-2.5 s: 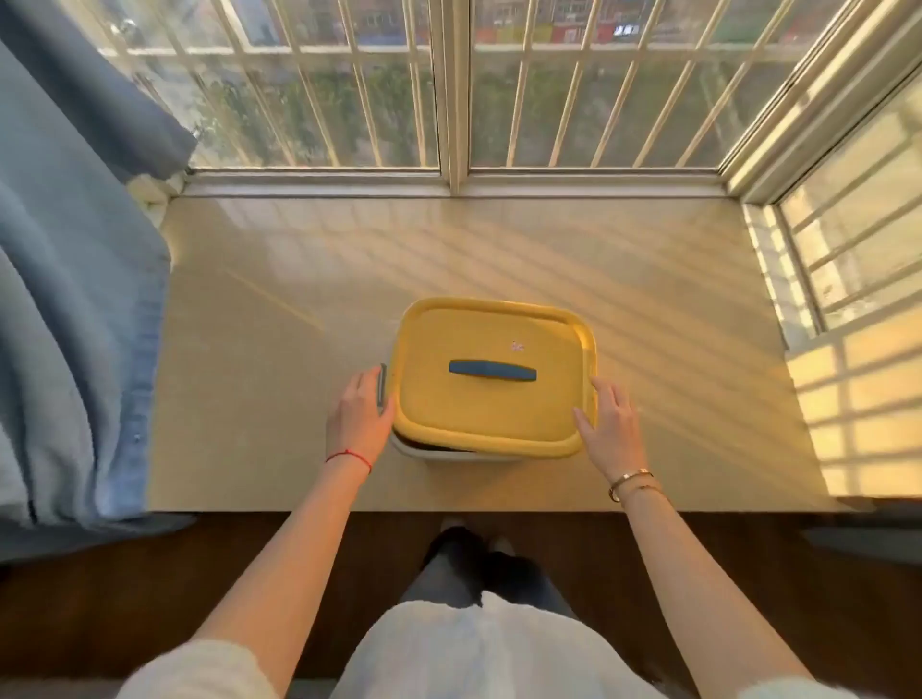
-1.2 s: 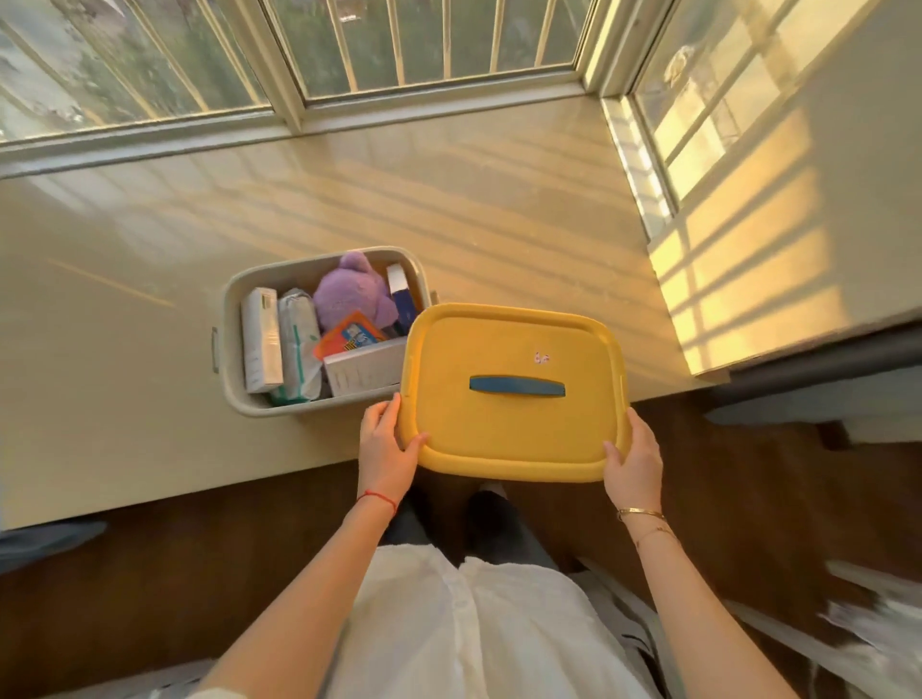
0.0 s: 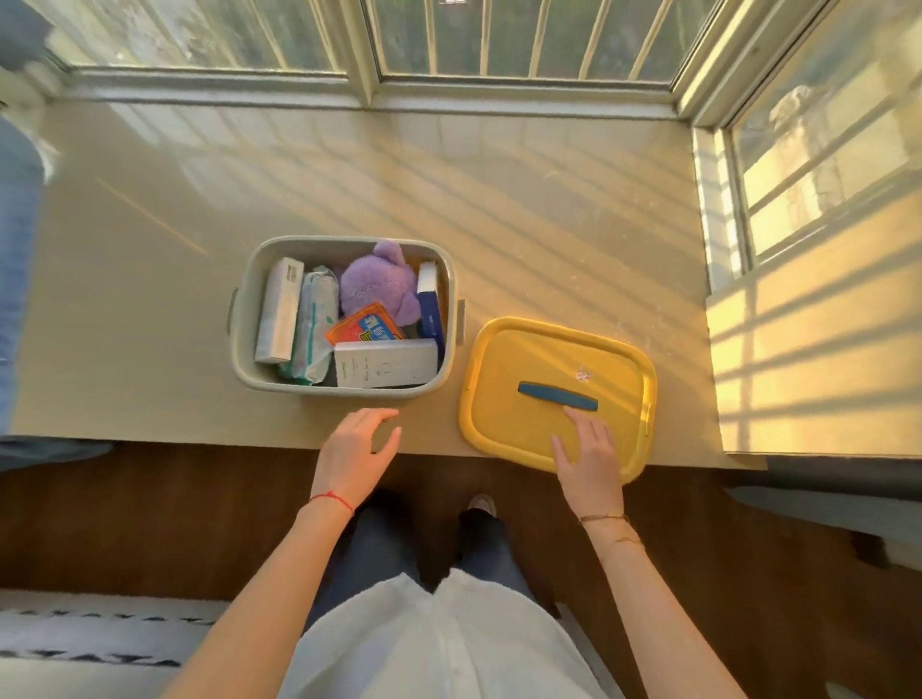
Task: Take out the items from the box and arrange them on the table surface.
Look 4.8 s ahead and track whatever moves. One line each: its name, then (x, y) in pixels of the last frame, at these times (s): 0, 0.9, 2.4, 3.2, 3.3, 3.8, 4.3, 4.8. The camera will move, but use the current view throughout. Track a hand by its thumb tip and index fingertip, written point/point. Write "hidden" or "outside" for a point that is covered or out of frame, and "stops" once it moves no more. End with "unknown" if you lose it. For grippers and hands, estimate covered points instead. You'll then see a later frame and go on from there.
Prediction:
white carton with barcode: (279, 310) (273, 288) (16, 296) (56, 337) (58, 346) (39, 347) stops
teal and white wipes pack: (314, 326) (314, 326) (233, 275) (74, 233) (77, 235) (88, 241) stops
left hand: (397, 431)/(397, 409) (276, 318)/(260, 281) outside outside/(6, 318) (3, 345)/(11, 324) outside (2, 294)/(15, 273) (255, 311)/(268, 278)
right hand: (555, 436)/(567, 410) (350, 298)/(369, 275) (207, 268)/(243, 253) (61, 219)/(83, 226) (66, 222)/(87, 228) (69, 250)/(91, 233) (151, 309)/(164, 282) (346, 302)/(369, 278)

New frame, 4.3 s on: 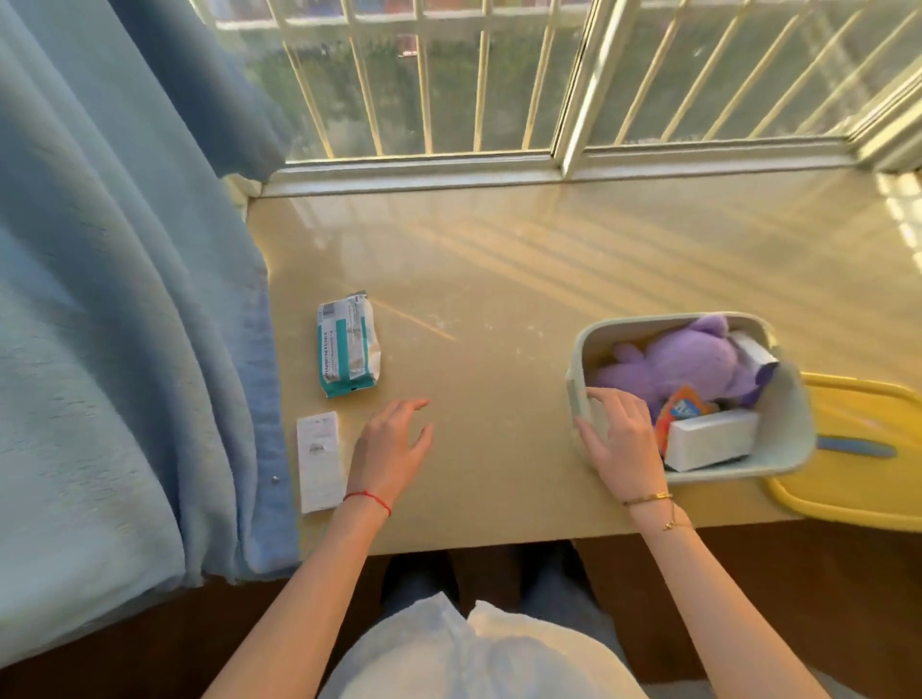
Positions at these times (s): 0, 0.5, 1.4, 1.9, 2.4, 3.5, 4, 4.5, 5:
white and blue box with red stamp: (635, 424) (635, 424) (652, 416) (564, 361) (397, 413) (404, 447) stops
purple plush cat: (680, 366) (680, 366) (663, 375) (688, 336) (484, 307) (442, 344) stops
white carton with line drawing: (712, 440) (712, 440) (712, 440) (712, 440) (712, 440) (712, 440) (712, 440) (712, 440) (677, 444)
orange heat patch packet: (681, 412) (681, 412) (681, 412) (681, 412) (681, 412) (681, 412) (681, 412) (681, 412) (660, 404)
left hand: (430, 424)/(427, 398) (643, 409)/(641, 373) (640, 410)/(641, 398) (563, 382)/(537, 376) (390, 438)/(373, 428) (383, 458)/(369, 446) (452, 437)/(449, 413) (670, 421)/(661, 391) (662, 452)/(647, 411)
right hand: (580, 422)/(590, 393) (742, 392)/(755, 365) (697, 394)/(729, 336) (722, 329)/(765, 282) (487, 273)/(503, 252) (467, 334)/(484, 315) (611, 427)/(618, 402) (732, 409)/(730, 382) (683, 410)/(682, 395)

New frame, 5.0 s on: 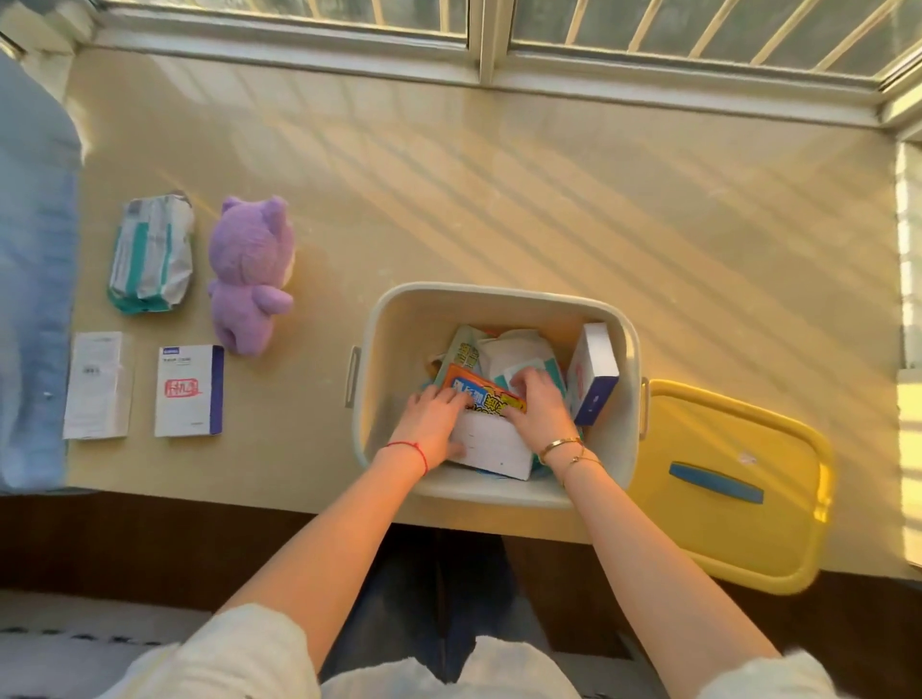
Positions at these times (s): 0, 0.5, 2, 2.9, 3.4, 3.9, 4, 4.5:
white carton with line drawing: (490, 442) (411, 368) (63, 384) (82, 389) stops
orange heat patch packet: (483, 393) (495, 341) (286, 411) stops
teal wipes pack with white flap: (521, 363) (521, 363) (521, 363) (521, 363) (528, 397) (519, 392) (491, 384) (153, 328)
white and blue box with red stamp: (592, 372) (592, 372) (592, 372) (592, 372) (572, 362) (592, 368) (576, 366) (294, 365)
left hand: (464, 449)/(468, 397) (397, 396)/(372, 364) (32, 394)/(15, 373) (415, 408)/(414, 382) (528, 402)/(487, 397) (517, 391)/(493, 382) (481, 383)/(458, 372) (106, 338)/(92, 313)
right hand: (505, 406)/(511, 388) (525, 365)/(528, 342) (270, 430)/(294, 405) (573, 431)/(616, 399) (570, 387)/(592, 375) (604, 372)/(623, 360) (597, 362)/(612, 345) (291, 337)/(310, 326)

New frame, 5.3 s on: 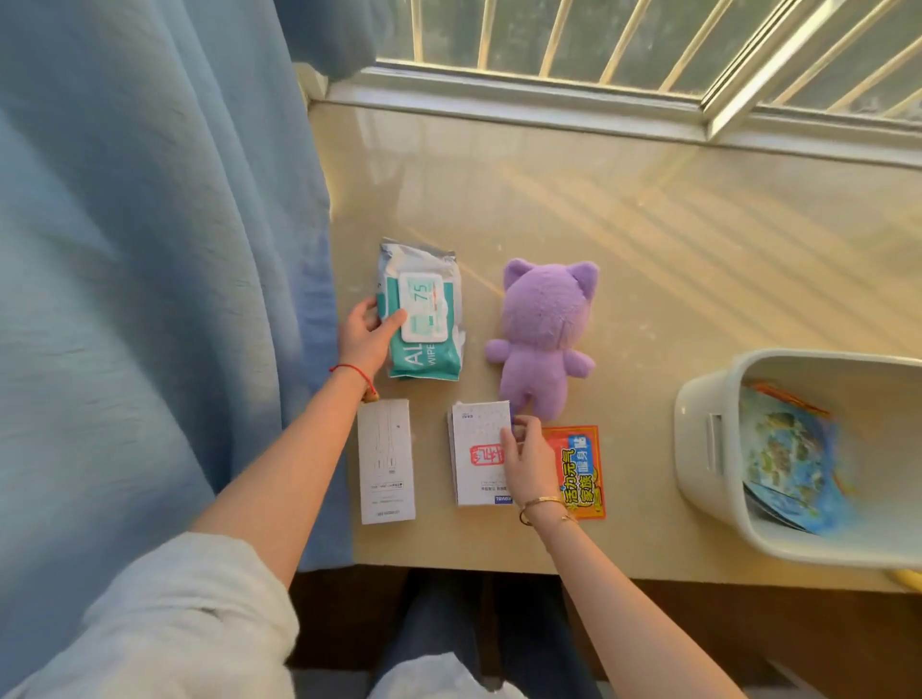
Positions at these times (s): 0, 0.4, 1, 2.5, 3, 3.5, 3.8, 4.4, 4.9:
white and blue box with red stamp: (483, 453) (481, 455) (499, 468) stops
blue booklet with island picture: (789, 458) (789, 458) (789, 458) (756, 453) (782, 453) (787, 440) (695, 470) (512, 403) (620, 338)
orange heat patch packet: (789, 398) (789, 398) (789, 398) (789, 398) (814, 404) (886, 440) (811, 448) (571, 466) (569, 462)
left hand: (402, 316)/(383, 303) (407, 316)/(386, 300) (459, 408)/(456, 382) (736, 465)/(705, 443) (772, 449)/(759, 437) (771, 422)/(745, 401) (663, 425)/(635, 406) (481, 371)/(488, 362) (602, 317)/(605, 291)
right hand: (504, 428)/(508, 427) (493, 429)/(502, 430) (625, 471)/(633, 444) (811, 417)/(809, 410) (843, 428)/(839, 421) (921, 442)/(913, 423) (855, 457)/(857, 433) (589, 467)/(587, 447) (641, 464)/(647, 440)

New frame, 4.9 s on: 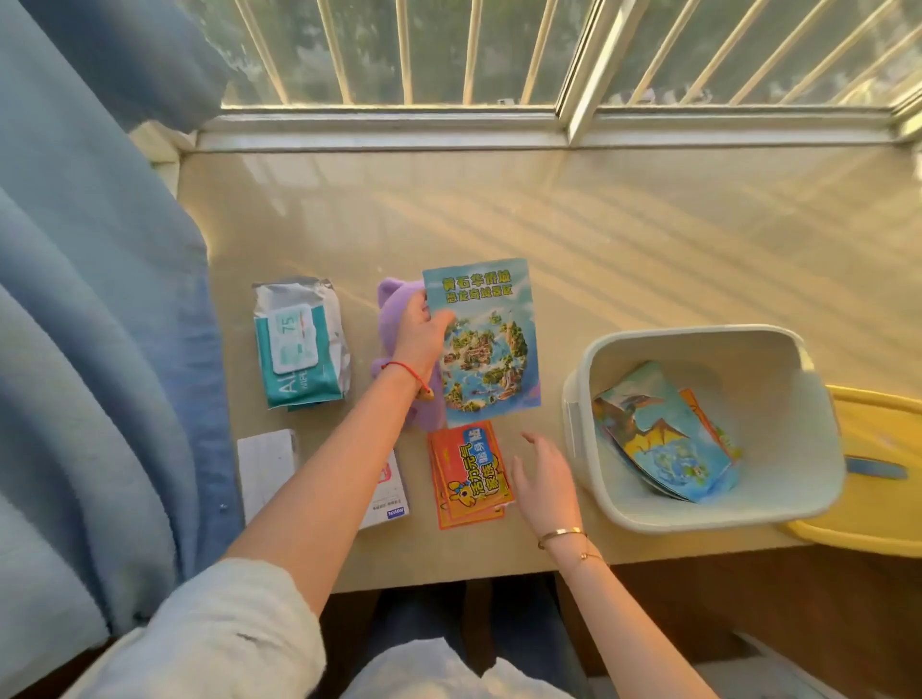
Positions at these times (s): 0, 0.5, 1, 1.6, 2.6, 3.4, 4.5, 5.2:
blue booklet with island picture: (483, 339) (514, 336) (530, 339) (530, 339) (530, 339) (530, 339) hidden hidden
blue booklet with pterosaur picture: (667, 435) (667, 435) (667, 435) (671, 436) (662, 424) (477, 320) (545, 333) (545, 333)
orange heat patch packet: (702, 414) (702, 414) (702, 414) (702, 414) (757, 421) (501, 479) (493, 473) (493, 473)
blue island booklet with red label: hidden hidden hidden hidden (676, 450) (676, 450) (676, 450) (641, 429)
left hand: (450, 322)/(451, 297) (489, 315)/(484, 286) (500, 383)/(498, 366) (661, 427)/(644, 412) (661, 429)/(638, 401) (454, 325)/(455, 314) (537, 410)/(537, 392) (661, 433)/(634, 442)
right hand: (513, 458)/(521, 433) (520, 454)/(525, 428) (584, 461)/(585, 429) (722, 427)/(721, 409) (793, 389)/(784, 382) (520, 455)/(517, 450) (674, 458)/(675, 436) (714, 414)/(710, 396)

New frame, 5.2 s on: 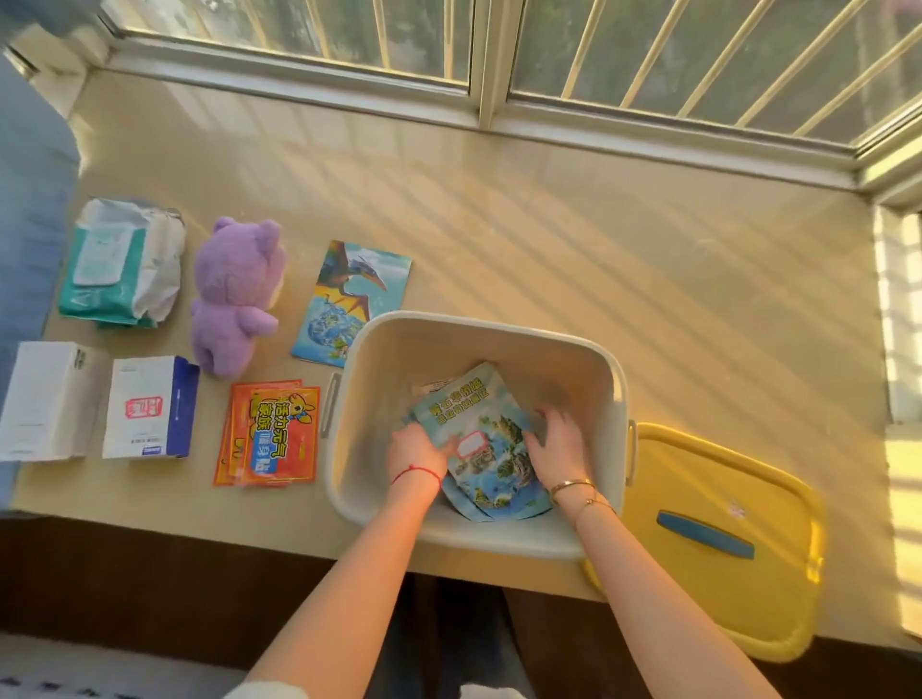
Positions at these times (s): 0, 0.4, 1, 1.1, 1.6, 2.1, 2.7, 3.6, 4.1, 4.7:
blue island booklet with red label: (480, 437) (455, 442) (381, 430) (362, 433) (241, 392) (264, 285) (357, 309) (342, 308) stops
orange heat patch packet: hidden (502, 417) (480, 426) (481, 424) (496, 407) (437, 375) (278, 459) (258, 433) stops
blue booklet with island picture: hidden (515, 497) (500, 488) (497, 480) (504, 455) (477, 428) (477, 428) (477, 428) (477, 428) (458, 404)
left hand: (460, 435)/(437, 441) (425, 419)/(416, 414) (330, 413)/(320, 395) (308, 417)/(296, 397) (137, 375)/(125, 350) (175, 241)/(178, 219) (308, 290)/(322, 276) (300, 383)/(310, 365) (470, 397)/(474, 363) (423, 395)/(422, 385)
right hand: (528, 430)/(537, 410) (514, 424)/(520, 409) (498, 429)/(520, 418) (510, 424)/(525, 416) (519, 405)/(512, 390) (468, 371)/(463, 359) (282, 418)/(280, 412) (442, 433)/(448, 414) (534, 436)/(539, 416) (506, 432)/(522, 410)

